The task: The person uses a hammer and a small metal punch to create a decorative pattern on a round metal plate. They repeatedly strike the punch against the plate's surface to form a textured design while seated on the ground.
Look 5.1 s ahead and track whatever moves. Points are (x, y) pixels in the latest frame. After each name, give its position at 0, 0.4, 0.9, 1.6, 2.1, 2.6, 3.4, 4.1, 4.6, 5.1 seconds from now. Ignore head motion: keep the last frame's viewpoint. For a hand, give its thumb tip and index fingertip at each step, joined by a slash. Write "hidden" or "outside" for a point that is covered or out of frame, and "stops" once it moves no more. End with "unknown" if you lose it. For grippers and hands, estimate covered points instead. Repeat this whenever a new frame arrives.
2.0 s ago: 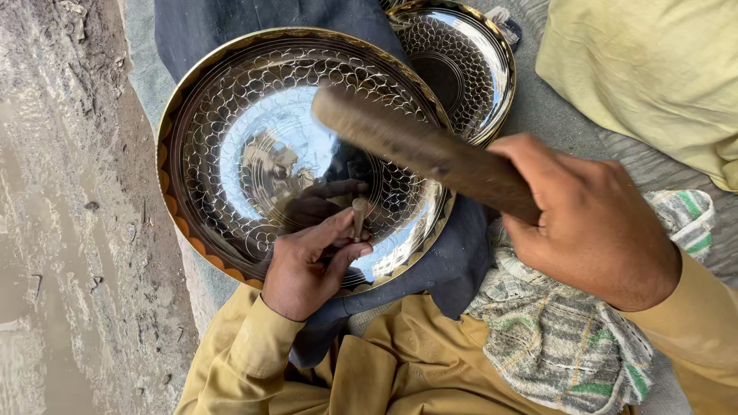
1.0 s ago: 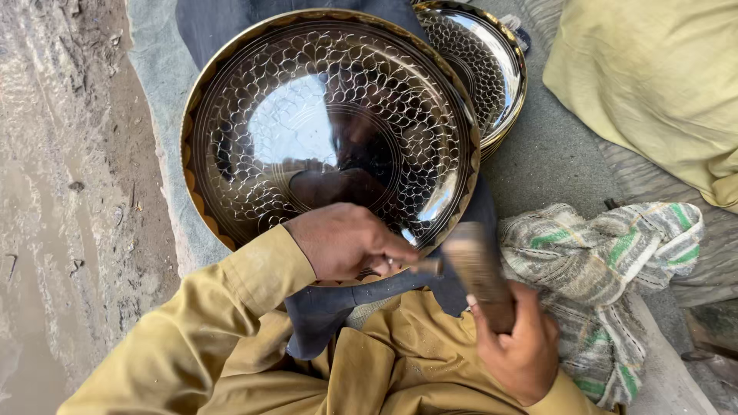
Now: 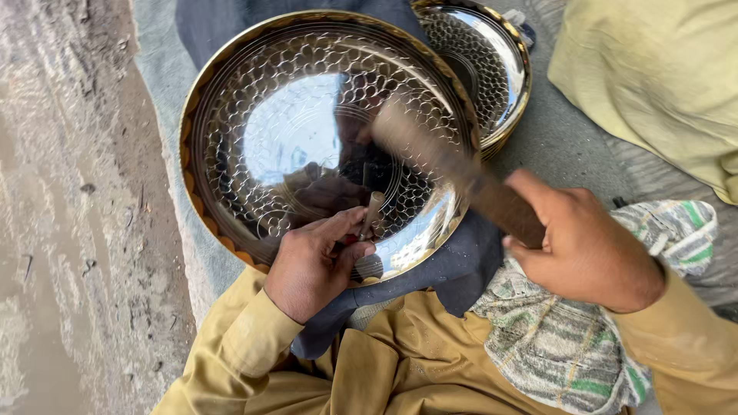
wooden mallet stick: (467, 179) (452, 200) (479, 186) (486, 276) (447, 301) (511, 268) (403, 176) (484, 143) (379, 178) (368, 118)
small metal punch: (371, 214) (369, 218) (393, 218) (412, 257) (406, 254) (400, 251) (319, 219) (338, 215) (329, 213) (321, 211)
left hand: (368, 246)/(368, 203) (370, 248)/(364, 206) (382, 253)/(392, 207) (385, 277)/(416, 248) (375, 279)/(416, 281) (375, 273)/(409, 242) (342, 245)/(321, 213) (349, 246)/(331, 201) (333, 244)/(306, 224) (346, 232)/(316, 204)
right hand: (497, 238)/(499, 191) (505, 224)/(497, 187) (517, 250)/(520, 203) (484, 300)/(508, 282) (462, 310)/(480, 278) (477, 308)/(502, 276) (470, 183)/(434, 149) (471, 217)/(496, 186) (433, 176)/(395, 152) (430, 125)/(386, 82)

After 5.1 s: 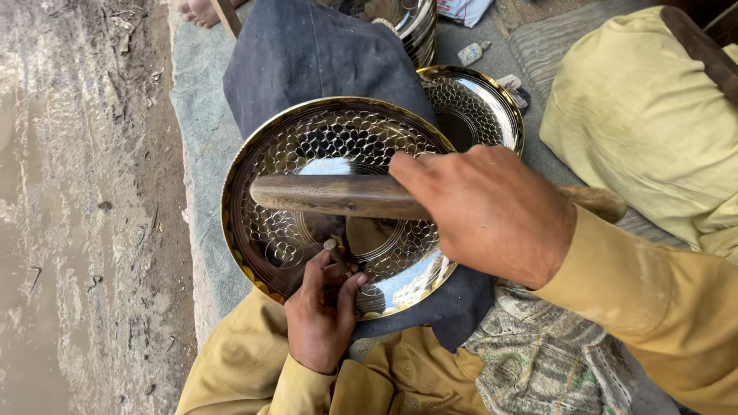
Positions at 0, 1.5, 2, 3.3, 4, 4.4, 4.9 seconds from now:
wooden mallet stick: (392, 197) (397, 208) (449, 250) (402, 229) (471, 245) (394, 200) (403, 193)
small metal punch: (338, 257) (335, 253) (380, 255) (329, 269) (352, 254) (335, 251) (333, 253)
left hand: (358, 278)/(334, 250) (357, 277)/(332, 247) (372, 282)/(379, 244) (345, 285)/(322, 259) (361, 287)/(349, 244) (355, 277)/(334, 250) (356, 276)/(330, 252)
right hand: (442, 208)/(409, 172) (461, 234)/(427, 199) (481, 293)/(480, 251) (438, 234)/(411, 206) (478, 297)/(492, 258) (452, 223)/(424, 179) (446, 212)/(414, 176)

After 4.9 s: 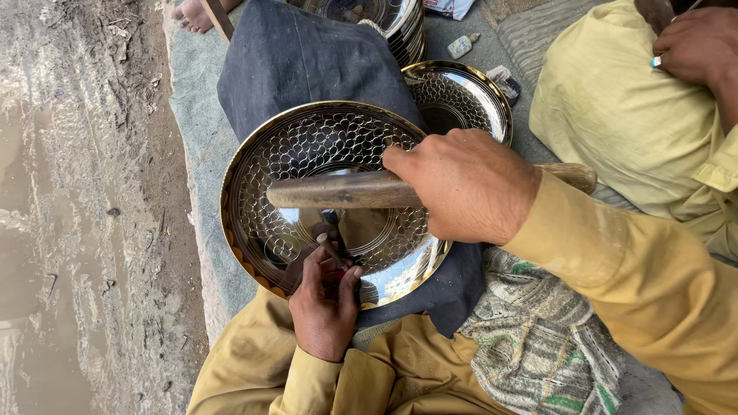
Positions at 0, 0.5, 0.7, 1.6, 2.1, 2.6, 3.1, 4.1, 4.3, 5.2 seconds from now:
wooden mallet stick: (392, 189) (403, 191) (433, 218) (437, 212) (382, 189) (412, 200) (385, 173) (416, 182) (453, 200) (491, 281)
small metal punch: (331, 250) (346, 246) (363, 242) (348, 245) (326, 256) (343, 242) (345, 241) (343, 255) (354, 247) (357, 247)
left hand: (355, 272)/(328, 250) (363, 272)/(345, 238) (370, 271)/(361, 235) (366, 275)/(348, 242) (354, 266)/(327, 251) (364, 267)/(342, 242) (365, 268)/(340, 240) (363, 264)/(336, 257) (375, 264)/(354, 240) (388, 274)/(403, 242)
right hand: (436, 206)/(402, 172) (470, 215)/(438, 191) (497, 246)/(472, 214) (470, 252)/(475, 224) (419, 196)/(402, 175) (470, 210)/(441, 199) (450, 210)/(430, 182) (390, 198)/(389, 186) (465, 213)/(450, 199) (489, 330)/(509, 308)

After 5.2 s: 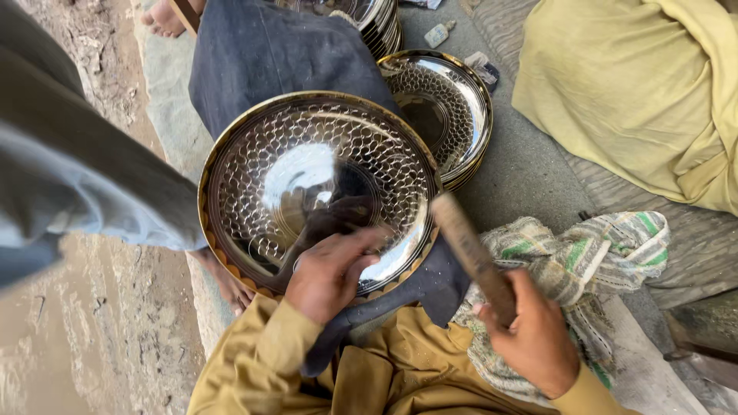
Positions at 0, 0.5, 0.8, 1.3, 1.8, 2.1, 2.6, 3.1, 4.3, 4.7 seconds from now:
wooden mallet stick: (476, 263) (388, 169) (430, 209) (490, 246) (512, 308) (496, 280) (480, 303) (485, 247) (462, 222) (471, 295)
small metal punch: (337, 243) (339, 242) (363, 244) (393, 252) (410, 282) (414, 285) (413, 288) (351, 249) (376, 240) (405, 270)
left hand: (370, 266)/(381, 232) (364, 264)/(338, 236) (371, 265)/(357, 234) (389, 278)/(393, 243) (389, 301)/(412, 275) (392, 300)/(419, 275) (391, 301)/(420, 277) (366, 272)/(354, 238) (375, 267)/(371, 229) (391, 280)/(414, 254)
right hand: (479, 312)/(497, 288) (459, 207)/(439, 170) (478, 215)/(446, 185) (500, 299)/(507, 267) (488, 327)/(500, 301) (481, 317)/(506, 309) (484, 321)/(506, 312) (489, 290)/(502, 270) (515, 279)/(502, 239) (491, 328)/(501, 298)

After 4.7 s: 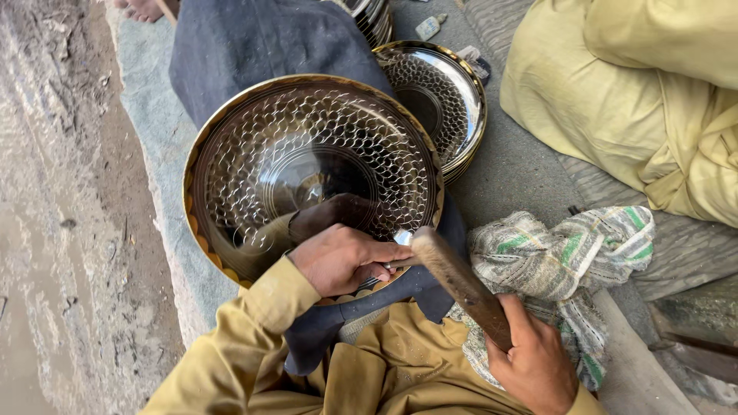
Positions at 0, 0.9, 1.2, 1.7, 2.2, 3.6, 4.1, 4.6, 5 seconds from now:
wooden mallet stick: (465, 290) (460, 233) (463, 212) (473, 205) (374, 181) (409, 184) (425, 205) (479, 249) (460, 246)
small metal punch: (402, 263) (396, 230) (307, 228) (311, 238) (308, 231) (347, 221) (336, 224) (404, 232) (386, 228)
left hand: (389, 273)/(412, 247) (379, 256)/(388, 229) (339, 247)/(322, 221) (339, 241)/(319, 234) (339, 233)/(315, 232) (353, 236)/(349, 214) (352, 240)/(344, 210) (381, 252)/(417, 227) (374, 248)/(387, 218)
right hand: (483, 323)/(495, 294) (490, 280)/(498, 254) (481, 259)/(496, 226) (480, 253)/(497, 218) (430, 175)/(413, 156) (483, 229)/(460, 182) (485, 240)/(478, 198) (486, 296)/(504, 268) (492, 282)/(498, 254)

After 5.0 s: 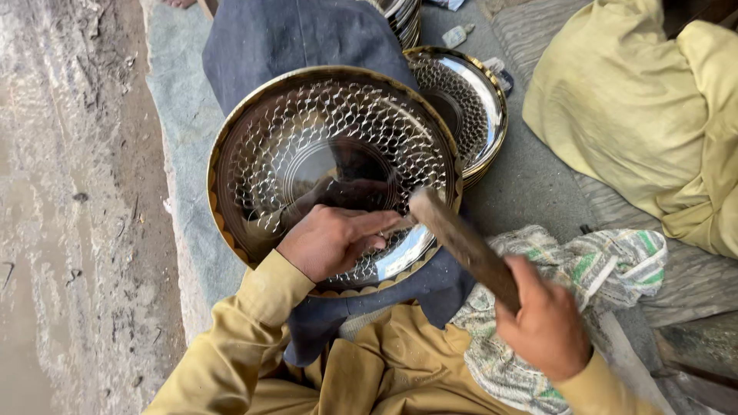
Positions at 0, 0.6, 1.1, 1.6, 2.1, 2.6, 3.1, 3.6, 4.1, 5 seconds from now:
wooden mallet stick: (468, 251) (472, 197) (483, 231) (504, 235) (453, 232) (520, 296) (574, 227) (456, 193) (469, 142) (474, 229)
small metal punch: (399, 225) (361, 227) (393, 233) (396, 229) (280, 226) (242, 325) (249, 310) (254, 308) (295, 260) (403, 211)
large gold-rimmed metal plate: (334, 181) (334, 181) (334, 181) (334, 181) (334, 181) (334, 181) (334, 181) (343, 195) (340, 189) (336, 178)
left hand: (385, 244)/(401, 215) (374, 248)/(368, 217) (390, 254)/(396, 223) (388, 250)/(399, 216) (328, 251)/(315, 234) (270, 327)/(236, 307) (273, 322)/(239, 298) (283, 323)/(253, 300) (318, 288)/(292, 255) (392, 232)/(408, 200)
right hand: (497, 289)/(506, 262) (494, 253)/(504, 213) (512, 285)/(509, 245) (517, 282)/(527, 252) (513, 273)/(494, 234) (532, 285)/(518, 267) (565, 243)/(573, 238) (454, 239)/(465, 224) (456, 198)/(470, 192) (507, 269)/(506, 235)

